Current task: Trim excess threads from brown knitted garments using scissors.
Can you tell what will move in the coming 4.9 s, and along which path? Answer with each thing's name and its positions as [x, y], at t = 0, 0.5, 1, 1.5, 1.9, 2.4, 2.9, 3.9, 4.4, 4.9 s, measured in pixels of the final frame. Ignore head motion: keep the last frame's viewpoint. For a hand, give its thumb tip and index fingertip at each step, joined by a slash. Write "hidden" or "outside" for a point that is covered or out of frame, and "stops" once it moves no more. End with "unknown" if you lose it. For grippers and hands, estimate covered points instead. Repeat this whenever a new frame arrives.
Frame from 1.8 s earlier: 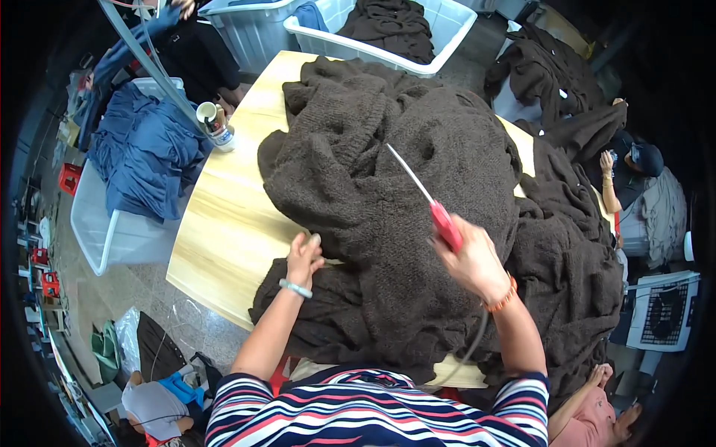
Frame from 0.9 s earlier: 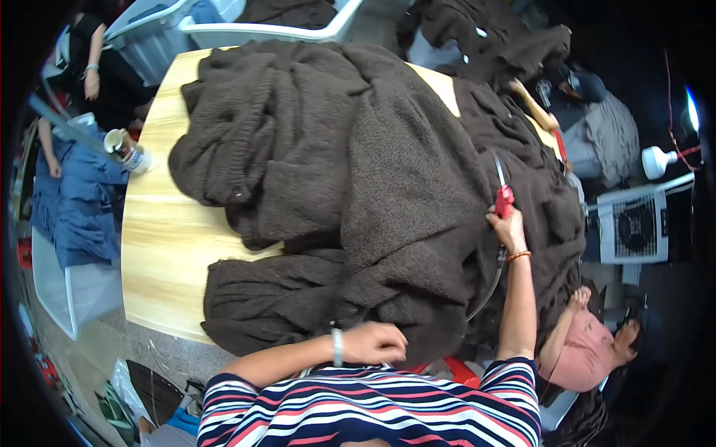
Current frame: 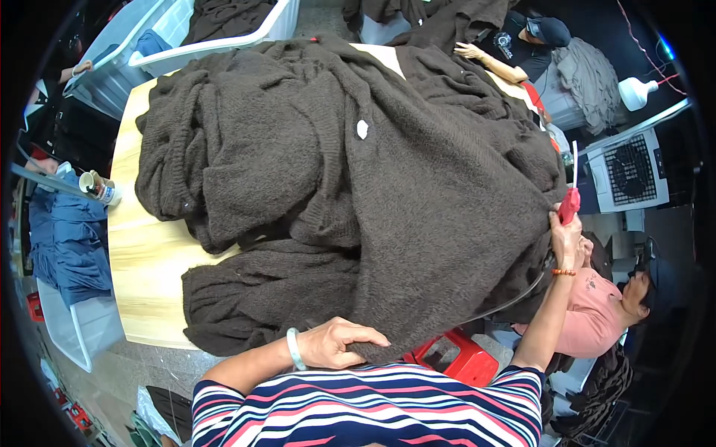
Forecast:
red-handled tool with long metal tip and hose: [572, 199] [450, 167] [389, 75] [479, 256] [387, 155] [459, 290] [357, 141] [437, 279] [376, 329] [292, 315]
brown knitted cardigan: [436, 207] [371, 199] [363, 187] [389, 220] [391, 210] [370, 251] [342, 260] [326, 280] [314, 275] [310, 273]
left hand: [359, 356]/[384, 342] [303, 358]/[309, 346] [280, 360]/[285, 351] [276, 328]/[274, 325] [364, 217]/[349, 199] [256, 323]/[250, 272] [291, 331]/[288, 320] [273, 342]/[268, 323] [326, 321]/[328, 295] [325, 320]/[326, 294]
right hand: [550, 212]/[554, 207] [432, 189]/[448, 185] [379, 96]/[390, 97] [467, 265]/[472, 266] [386, 186]/[402, 167] [456, 309]/[451, 295] [342, 172]/[370, 165] [426, 288]/[436, 282] [386, 343]/[390, 332] [314, 320]/[320, 313]

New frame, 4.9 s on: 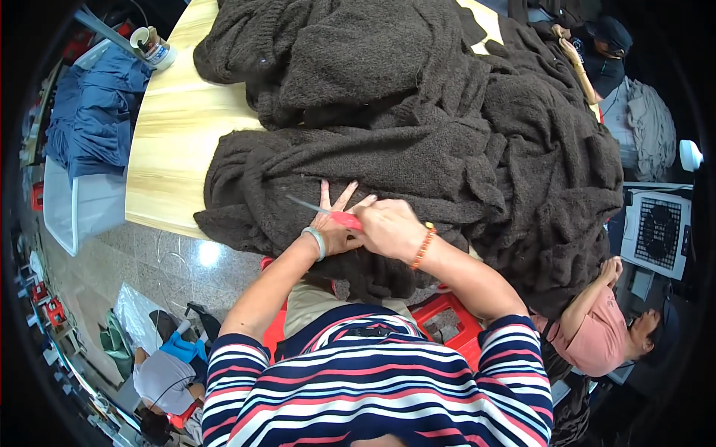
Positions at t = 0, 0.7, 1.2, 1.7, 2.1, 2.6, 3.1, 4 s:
red-handled tool with long metal tip and hose: [340, 218] [407, 231] [367, 228] [379, 229] [365, 218] [395, 207] [394, 163] [292, 91]
brown knitted cardigan: [364, 184] [370, 184] [360, 182] [367, 180] [369, 176] [358, 172] [345, 203] [345, 203]
brown knitted cardigan: [352, 61] [352, 61] [352, 61] [352, 61] [352, 61] [352, 61] [339, 39] [314, 53]
left hand: [365, 240]/[376, 211] [351, 228]/[358, 200] [294, 203]/[290, 173] [318, 198]/[312, 171] [338, 214]/[338, 186] [252, 180]/[256, 173] [276, 27]/[261, 12] [216, 80]/[200, 66]
right hand: [363, 230]/[373, 224] [415, 246]/[423, 237] [378, 239]/[391, 232] [385, 238]/[394, 229] [373, 232]/[388, 225] [398, 224]/[402, 210] [392, 178]/[397, 166] [279, 106]/[288, 92]

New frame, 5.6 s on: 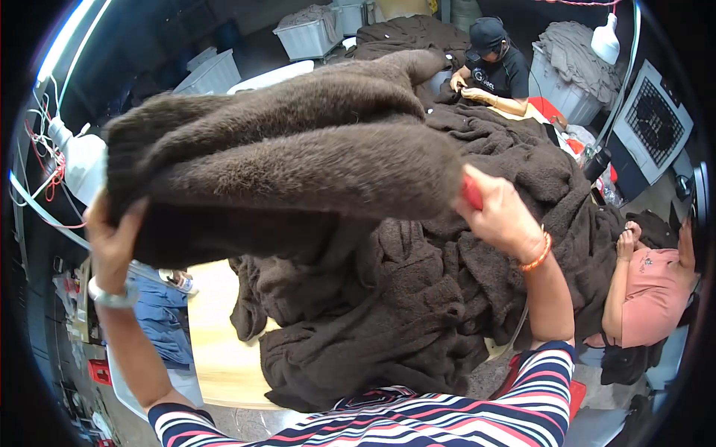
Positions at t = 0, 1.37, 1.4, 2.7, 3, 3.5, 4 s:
red-handled tool with long metal tip and hose: [471, 191] [395, 259] [397, 261] [315, 245] [331, 249] [324, 256] [353, 266]
brown knitted cardigan: [308, 162] [322, 238] [324, 239] [296, 240] [304, 240] [302, 238] [313, 241]
left hand: [135, 213]/[128, 181] [243, 223]/[243, 217] [246, 225]/[247, 220] [233, 226]/[251, 220] [263, 231]/[266, 224] [252, 231]/[263, 225] [284, 245]/[285, 243]
right hand: [459, 205]/[450, 182] [406, 261]/[400, 249] [405, 267]/[401, 253] [316, 258]/[323, 247] [331, 263]/[339, 252] [329, 269]/[336, 257] [356, 277]/[366, 266]

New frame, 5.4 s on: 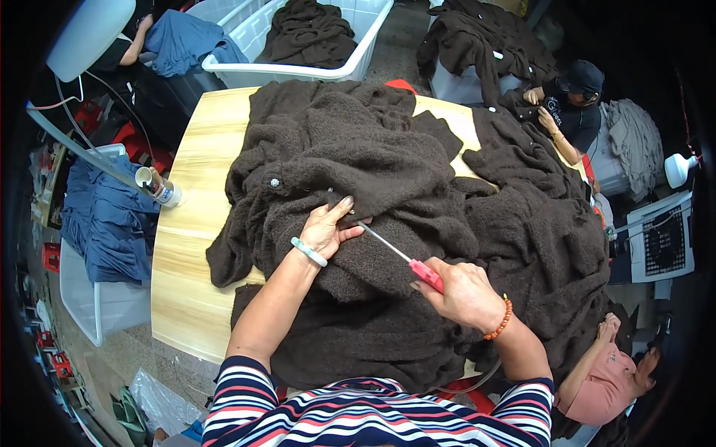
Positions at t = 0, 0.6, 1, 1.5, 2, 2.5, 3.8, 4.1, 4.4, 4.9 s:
red-handled tool with long metal tip and hose: [420, 268] [405, 244] [409, 242] [347, 194] [396, 233] [466, 206] [661, 340] [496, 429] [433, 308] [337, 270]
brown knitted cardigan: [364, 207] [350, 205] [353, 201] [347, 189] [344, 193] [355, 208] [535, 320] [397, 373] [359, 344] [360, 326]
left hand: [349, 200]/[357, 201] [316, 179]/[316, 181] [308, 159]/[316, 163] [320, 176]/[319, 177] [317, 179]/[315, 180] [414, 247]/[404, 251] [674, 274]/[671, 266] [323, 427]/[336, 399] [285, 338]/[277, 322] [311, 345]/[307, 330]
right hand: [421, 283]/[432, 272] [406, 261]/[419, 251] [404, 259]/[416, 248] [349, 211]/[365, 203] [392, 247]/[410, 237] [432, 230]/[438, 208] [639, 344]/[654, 321] [484, 436]/[486, 424] [419, 325]/[431, 311] [348, 293]/[347, 267]

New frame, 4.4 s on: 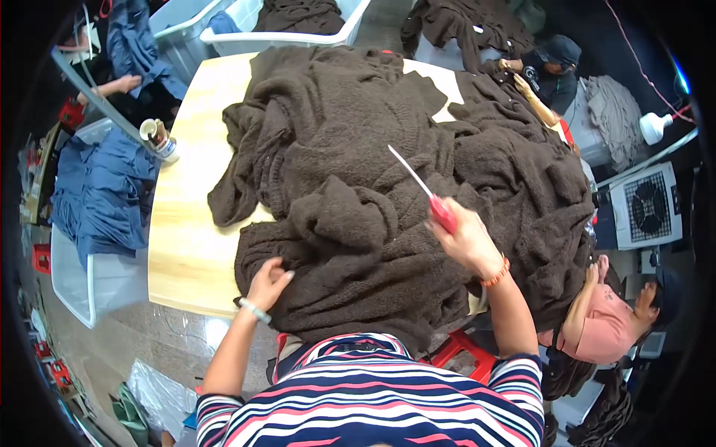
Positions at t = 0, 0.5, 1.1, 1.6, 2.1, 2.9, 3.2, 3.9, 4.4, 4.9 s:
red-handled tool with long metal tip and hose: [439, 208] [341, 197] [489, 258] [480, 303] [420, 330] [447, 326] [460, 321] [487, 307] [528, 316] [532, 313]
brown knitted cardigan: [369, 263] [368, 251] [386, 258] [393, 263] [397, 259] [415, 250] [416, 243] [464, 268] stops
left hand: [291, 275]/[281, 262] [318, 278]/[313, 264] [320, 297]/[331, 266] [358, 266]/[358, 250] [358, 273]/[359, 258] [417, 259]/[404, 257] [419, 267]/[407, 259] [477, 267]/[479, 262] [432, 239]/[437, 210] [429, 240]/[437, 211]
right hand: [428, 224]/[437, 212] [352, 219]/[350, 193] [475, 270]/[486, 256] [471, 312]/[480, 293] [419, 338]/[421, 321] [444, 335]/[448, 327] [454, 331]/[457, 321] [480, 318]/[491, 303] [520, 325]/[527, 325] [525, 321]/[530, 322]

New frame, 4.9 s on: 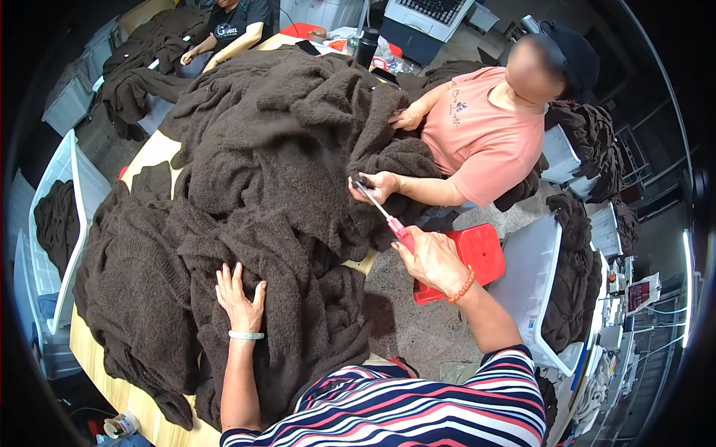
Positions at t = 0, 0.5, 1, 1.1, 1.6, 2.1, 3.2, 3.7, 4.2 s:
red-handled tool with long metal tip and hose: [397, 228] [365, 251] [296, 246] [296, 247] [294, 248] [271, 239] [254, 248] [241, 234] [251, 239]
brown knitted cardigan: [280, 302] [260, 321] [276, 322] [279, 324] [283, 339] [283, 339] [283, 339] [283, 339] hidden
brown knitted cardigan: [134, 296] [134, 296] [134, 296] [134, 296] [139, 284] [161, 276] [174, 298] [164, 301] [227, 293]
left hand: [260, 285]/[236, 264] [312, 282]/[278, 252] [239, 303]/[220, 285] [233, 298]/[221, 276] [74, 375]/[73, 375] [136, 372]/[130, 372] [158, 362]/[140, 369] [256, 371]/[248, 370] [197, 280]/[186, 265]
right hand: [399, 245]/[407, 234] [367, 266]/[359, 248] [301, 256]/[304, 247] [302, 259]/[305, 249] [301, 262]/[294, 248] [275, 255]/[268, 239] [265, 260]/[255, 252] [251, 251]/[241, 241] [255, 270]/[252, 232]

